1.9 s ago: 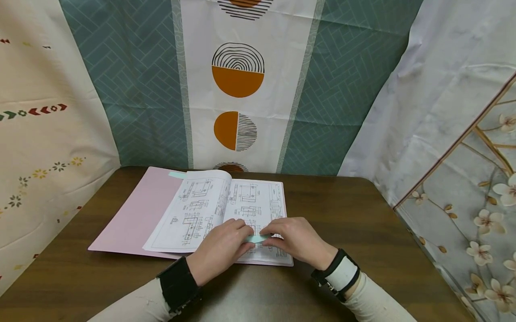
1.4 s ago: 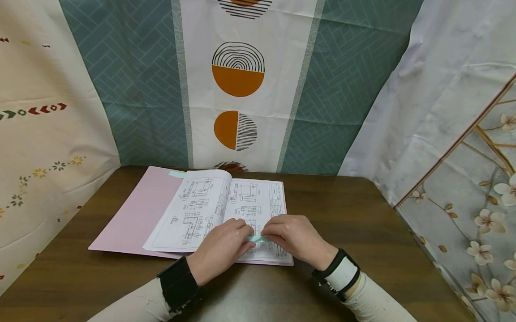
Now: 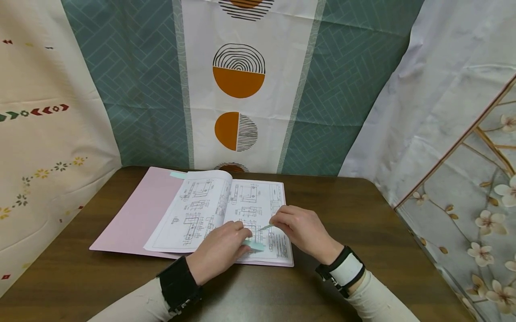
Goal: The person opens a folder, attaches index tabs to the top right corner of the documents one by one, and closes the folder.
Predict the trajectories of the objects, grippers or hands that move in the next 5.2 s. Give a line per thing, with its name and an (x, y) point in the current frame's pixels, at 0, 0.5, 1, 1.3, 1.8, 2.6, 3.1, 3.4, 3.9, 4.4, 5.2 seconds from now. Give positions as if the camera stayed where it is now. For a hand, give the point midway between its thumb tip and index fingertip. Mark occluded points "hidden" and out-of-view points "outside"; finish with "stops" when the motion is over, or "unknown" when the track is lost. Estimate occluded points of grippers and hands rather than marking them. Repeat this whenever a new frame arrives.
pad of mint-green index tabs: (254, 245) (253, 252) (260, 272) (260, 275) stops
mint-green index tab: (267, 227) (271, 222) (270, 223) (271, 223) (271, 223) (282, 196) (278, 186) stops
left hand: (247, 246) (242, 255) (252, 274) (251, 278) (252, 272) (244, 247) (245, 246) (245, 245) (245, 245) (245, 245) (256, 227)
right hand: (271, 227) (275, 223) (275, 225) (275, 225) (275, 225) (284, 196) (281, 185) (282, 185) (282, 188) (282, 190) (282, 193)

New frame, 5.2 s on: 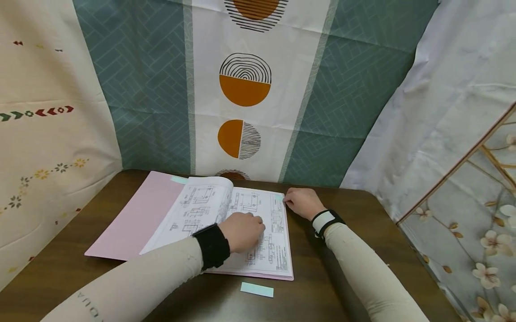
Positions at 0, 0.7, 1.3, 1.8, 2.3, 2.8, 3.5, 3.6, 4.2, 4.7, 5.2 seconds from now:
left hand: (257, 236) (273, 210) (278, 208) (275, 203) (280, 209) (276, 204) (267, 224) (264, 233) (256, 269) stops
right hand: (283, 202) (286, 202) (286, 202) (286, 202) (286, 202) (286, 202) (287, 211) (287, 216) (284, 242) (282, 253) (282, 255)

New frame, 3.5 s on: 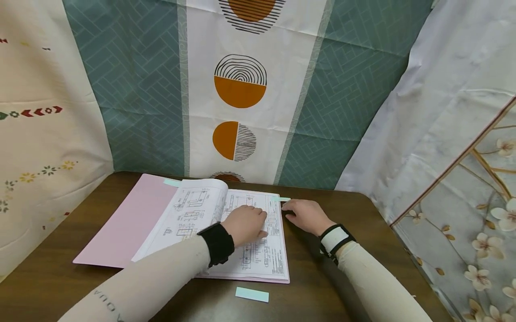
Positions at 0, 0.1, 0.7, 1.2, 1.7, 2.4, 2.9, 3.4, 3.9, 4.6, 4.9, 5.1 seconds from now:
mint-green index tab: (281, 199) (281, 199) (281, 199) (281, 199) (281, 199) (281, 199) (281, 199) (284, 195) (249, 188) (197, 177) (187, 165) (183, 169)
white technical drawing page: (260, 240) (260, 240) (260, 240) (260, 240) (248, 233) (250, 233) (250, 231) (251, 220) (244, 222) (205, 218) (202, 218) (200, 217)
left hand: (262, 227) (259, 236) (251, 273) (250, 275) (251, 275) (249, 271) (249, 264) (240, 242) (227, 231) (206, 245) (201, 246) (193, 248)
right hand: (283, 214) (282, 218) (279, 245) (277, 256) (278, 259) (280, 254) (283, 248) (274, 262) stops

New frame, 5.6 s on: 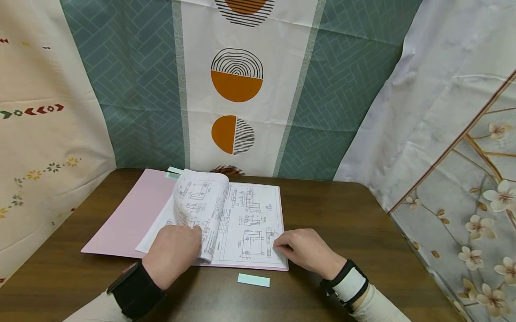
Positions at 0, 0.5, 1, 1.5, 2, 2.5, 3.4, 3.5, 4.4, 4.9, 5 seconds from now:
pad of mint-green index tabs: (254, 280) (254, 280) (254, 280) (254, 280) (254, 280) (254, 280) (257, 280) (256, 281) (258, 276) (257, 240) (256, 233)
mint-green index tab: (176, 170) (175, 174) (190, 169) (175, 177) stops
white technical drawing page: (198, 208) (199, 211) (194, 198) (189, 212) stops
left hand: (187, 243) (182, 221) (206, 227) (217, 244) (216, 241) (243, 264) (248, 284) (247, 284) (249, 278) (248, 245) (247, 239)
right hand: (274, 250) (274, 250) (274, 250) (274, 251) (274, 250) (274, 249) (274, 250) (274, 250) (275, 250) (275, 241) (274, 237)

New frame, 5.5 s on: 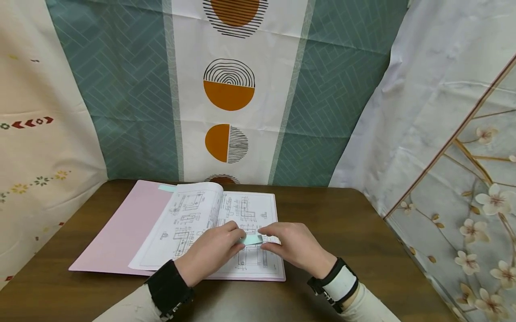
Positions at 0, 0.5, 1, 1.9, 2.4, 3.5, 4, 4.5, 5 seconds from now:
pad of mint-green index tabs: (252, 240) (252, 241) (252, 242) (252, 242) (254, 243) (254, 244) (254, 246) (256, 249) (255, 253)
left hand: (242, 245) (244, 246) (244, 248) (245, 246) (245, 246) (247, 249) (248, 250) (249, 251) (250, 255)

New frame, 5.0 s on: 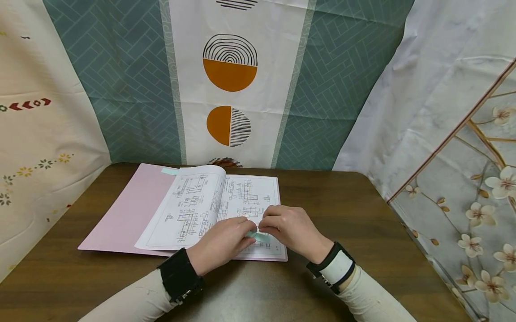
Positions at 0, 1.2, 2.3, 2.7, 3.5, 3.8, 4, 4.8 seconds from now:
pad of mint-green index tabs: (258, 237) (254, 241) (256, 271) stops
mint-green index tab: (257, 228) (259, 225) (271, 214) (272, 214) (279, 196) (278, 189) (276, 184) (274, 183)
left hand: (252, 239) (247, 243) (245, 273) (246, 273) (242, 245) stops
right hand: (258, 232) (264, 223) (270, 217) (273, 217) (280, 196) (281, 188) (279, 184) (277, 182)

